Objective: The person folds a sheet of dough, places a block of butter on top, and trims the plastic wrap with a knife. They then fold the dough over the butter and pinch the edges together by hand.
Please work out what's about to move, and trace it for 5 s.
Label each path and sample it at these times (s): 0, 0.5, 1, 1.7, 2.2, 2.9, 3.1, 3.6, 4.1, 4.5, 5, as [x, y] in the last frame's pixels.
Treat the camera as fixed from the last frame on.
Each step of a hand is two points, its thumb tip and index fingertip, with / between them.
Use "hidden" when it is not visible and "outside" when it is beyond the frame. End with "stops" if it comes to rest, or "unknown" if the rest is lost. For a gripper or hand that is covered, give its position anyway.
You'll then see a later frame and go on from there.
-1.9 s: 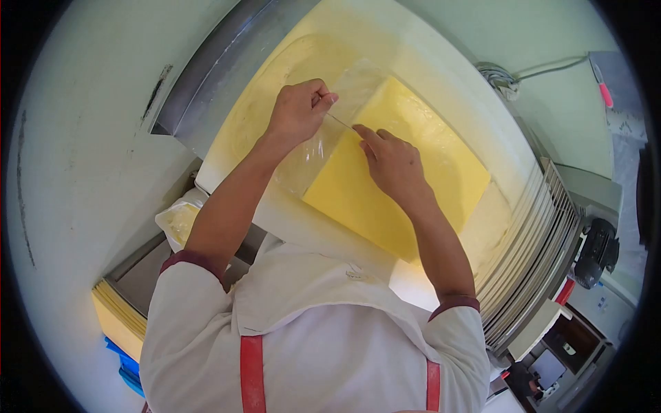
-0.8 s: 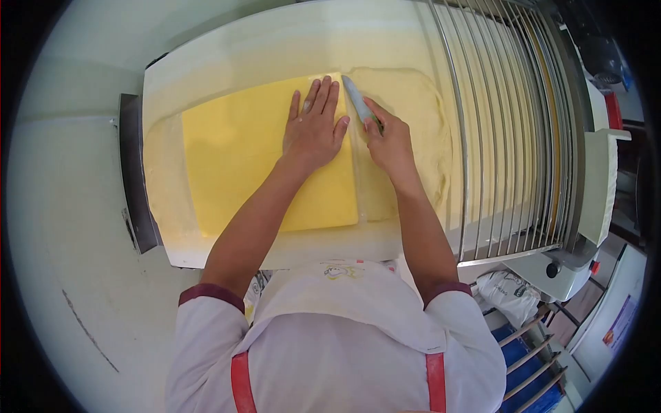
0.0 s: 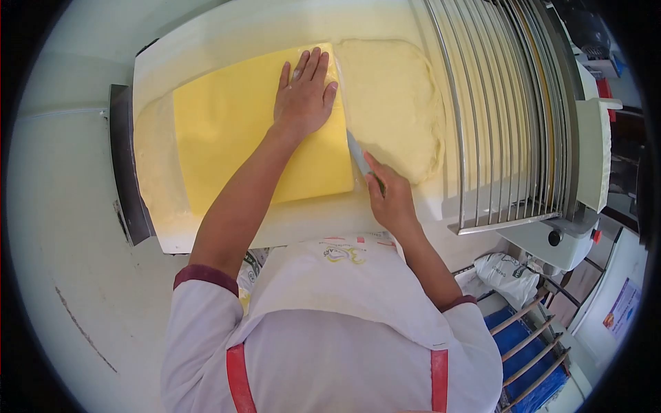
green-handled knife: [365, 166] [406, 128] [321, 12] [330, 15] stops
yellow butter slab: [263, 126] [263, 126] [263, 126] [263, 126] [263, 126] [263, 126] [263, 126] [263, 126] [288, 87] [275, 120] [278, 127]
clear plastic wrap: [263, 126] [263, 126] [247, 136] [231, 189] [212, 160] [214, 76] [233, 66] [237, 131] [205, 77] [280, 101] [290, 132]
left hand: [332, 84]/[323, 55] [173, 161]/[157, 160] [169, 173]/[161, 170] [171, 266]/[158, 249] [162, 232]/[148, 219] [142, 63]/[145, 60] [147, 52]/[153, 52] [167, 151]/[170, 165] unknown
right hand: [371, 178]/[367, 154] [414, 138]/[409, 117] [320, 34]/[312, 12] [297, 172]/[288, 149] [293, 283]/[290, 260] [272, 91]/[278, 75] [280, 25]/[288, 22] [262, 86]/[266, 56] [251, 121]/[271, 98] [314, 146]/[323, 134] [329, 159]/[332, 149]

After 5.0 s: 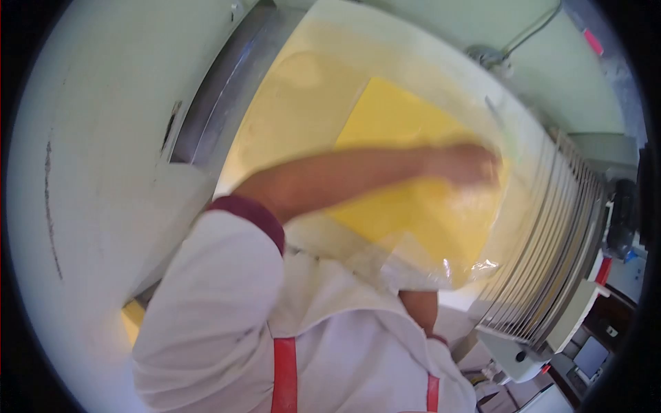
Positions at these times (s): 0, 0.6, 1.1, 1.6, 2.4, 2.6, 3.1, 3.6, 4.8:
clear plastic wrap: [434, 196] [418, 200] [415, 208] [439, 199] [449, 193] [442, 177] [204, 117] hidden hidden
left hand: [488, 179]/[485, 166] [375, 129]/[381, 98] [378, 175]/[384, 143] [384, 179]/[391, 146] [513, 164]/[502, 153] [500, 136]/[487, 133] [104, 95]/[109, 94] unknown
right hand: [462, 245]/[458, 233] [448, 247]/[442, 236] [452, 204]/[444, 192] [548, 281]/[548, 260] [456, 238]/[455, 245] [453, 235]/[453, 242] [107, 276]/[107, 264] unknown

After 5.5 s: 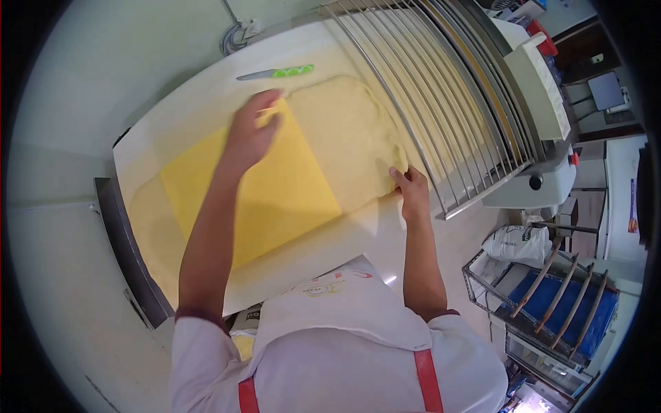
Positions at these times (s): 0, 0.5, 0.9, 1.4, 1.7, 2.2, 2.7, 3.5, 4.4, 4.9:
sheet of pale dough: [346, 139] [350, 147] [324, 134] [255, 178] [261, 174] [249, 167] [261, 162] [267, 166] stops
left hand: [273, 118]/[273, 94] [373, 87]/[350, 84] [293, 41]/[295, 54] [193, 168]/[187, 159] [228, 173]/[211, 159] [208, 167]/[197, 151] [209, 129]/[207, 137] [237, 113]/[238, 117] [255, 104]/[254, 110] [259, 98]/[262, 104]
right hand: [391, 169]/[398, 168] [391, 156]/[395, 153] [349, 187]/[357, 160] [232, 136]/[225, 121] [213, 139]/[214, 128] [202, 134]/[202, 129] [217, 120]/[220, 122] [241, 109]/[242, 109] [259, 100]/[263, 102] [268, 92]/[273, 95]

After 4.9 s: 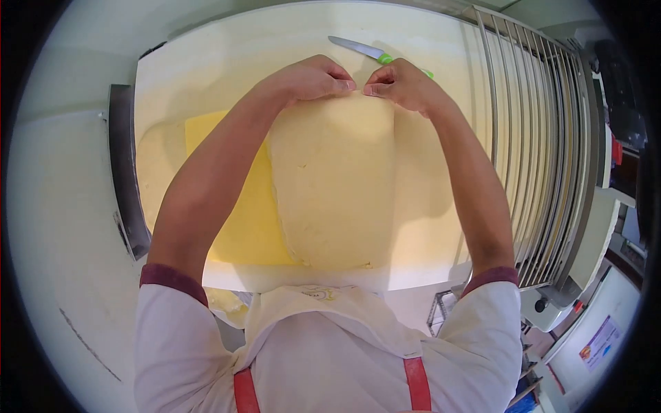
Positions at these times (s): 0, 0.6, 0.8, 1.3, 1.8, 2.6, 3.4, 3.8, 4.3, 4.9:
sheet of pale dough: [330, 181] [338, 186] [331, 188] [327, 205] [320, 229] [309, 226] [325, 218] [325, 219] [328, 219] [329, 215]
left hand: [354, 88]/[353, 94] [393, 102]/[387, 105] [390, 101]/[388, 93] [313, 290]/[325, 291] [329, 276]/[323, 254] [282, 272]/[283, 270] [274, 275]/[280, 272] [280, 275]/[283, 275] [302, 279]/[304, 273] [323, 279]/[325, 269]
right hand: [369, 87]/[372, 89] [424, 201]/[422, 192] [396, 234]/[399, 223] [340, 272]/[332, 263] [335, 245]/[325, 221] [279, 270]/[260, 248] [296, 271]/[290, 268] [309, 276]/[303, 273] [323, 273]/[320, 275] [337, 268]/[333, 268]

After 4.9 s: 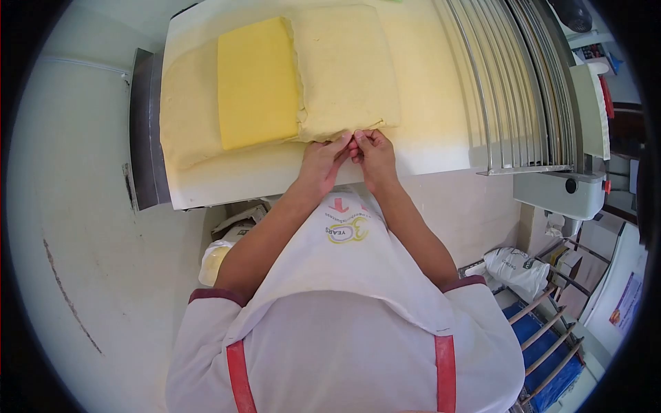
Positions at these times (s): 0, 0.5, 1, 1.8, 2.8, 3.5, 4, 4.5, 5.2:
sheet of pale dough: [344, 70] [344, 70] [345, 69] [341, 78] [190, 107] [263, 64] [275, 45] [281, 62] [276, 59]
left hand: [345, 132]/[346, 130] [361, 133]/[363, 132] [375, 131]/[375, 131] [362, 154]/[364, 149] [167, 130]/[169, 131] [296, 93]/[280, 77] [255, 14]/[257, 9] [274, 13]/[274, 22] [254, 23]/[252, 29]
right hand: [358, 130]/[353, 136] [369, 128]/[365, 138] [379, 127]/[376, 135] [397, 130]/[397, 136] [173, 85]/[173, 75] [286, 1]/[269, 3] [269, 15]/[270, 8] [273, 12]/[285, 15] [275, 5]/[283, 6]

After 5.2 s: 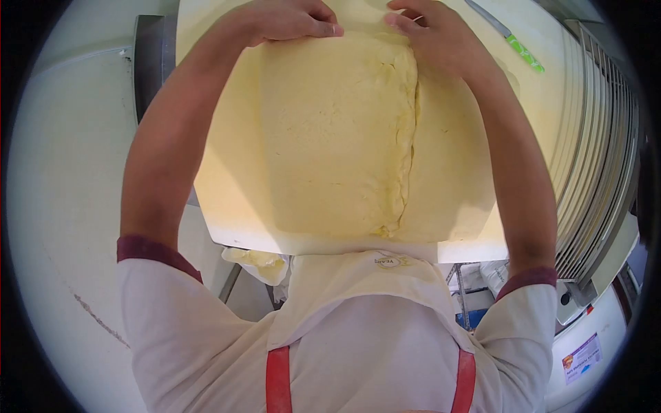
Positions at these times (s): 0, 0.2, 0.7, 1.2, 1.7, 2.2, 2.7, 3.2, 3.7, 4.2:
sheet of pale dough: [377, 139] [376, 138] [388, 140] [387, 142] [394, 143] [410, 164] [412, 179] [424, 185] [425, 196] [420, 207]
left hand: [342, 34]/[333, 38] [338, 29]/[326, 37] [304, 35]/[298, 41] [289, 33]/[284, 40] [321, 2]/[324, 14] [427, 32]/[404, 31] [416, 69]/[418, 26] [400, 117]/[419, 118] [407, 152]/[416, 149] [433, 169]/[470, 149]
right hand: [392, 20]/[398, 17] [452, 55]/[450, 35] [465, 170]/[469, 152] [463, 157]/[462, 149] [414, 178]/[441, 137] [354, 207]/[393, 159] [371, 216]/[402, 191] [377, 219]/[401, 195] [373, 232]/[386, 208] [373, 239]/[375, 220]

